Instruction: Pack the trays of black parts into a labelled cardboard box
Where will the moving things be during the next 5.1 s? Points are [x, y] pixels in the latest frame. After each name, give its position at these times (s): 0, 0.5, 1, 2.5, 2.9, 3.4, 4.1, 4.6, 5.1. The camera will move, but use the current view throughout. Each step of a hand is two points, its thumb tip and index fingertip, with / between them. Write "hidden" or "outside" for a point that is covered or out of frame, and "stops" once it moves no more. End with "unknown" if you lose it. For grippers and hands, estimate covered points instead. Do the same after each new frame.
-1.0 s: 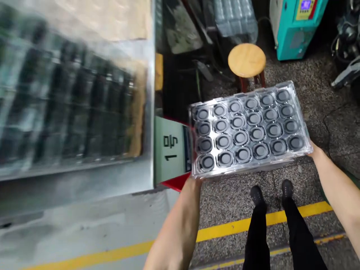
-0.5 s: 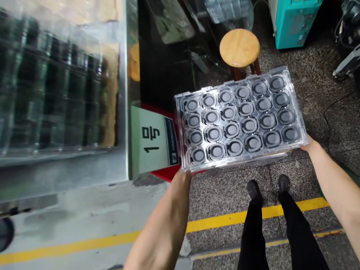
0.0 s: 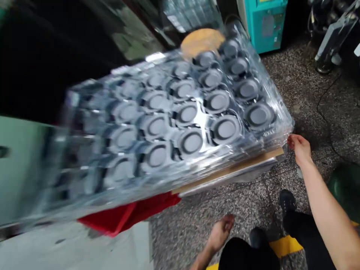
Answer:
right hand: [293, 133]/[291, 137] [284, 153]/[282, 144] [283, 153]/[281, 147] [291, 153]/[284, 150] [288, 149]/[286, 145] [286, 148]/[283, 143] [292, 152]/[285, 147] [291, 151]/[291, 144] [293, 154]/[288, 150]

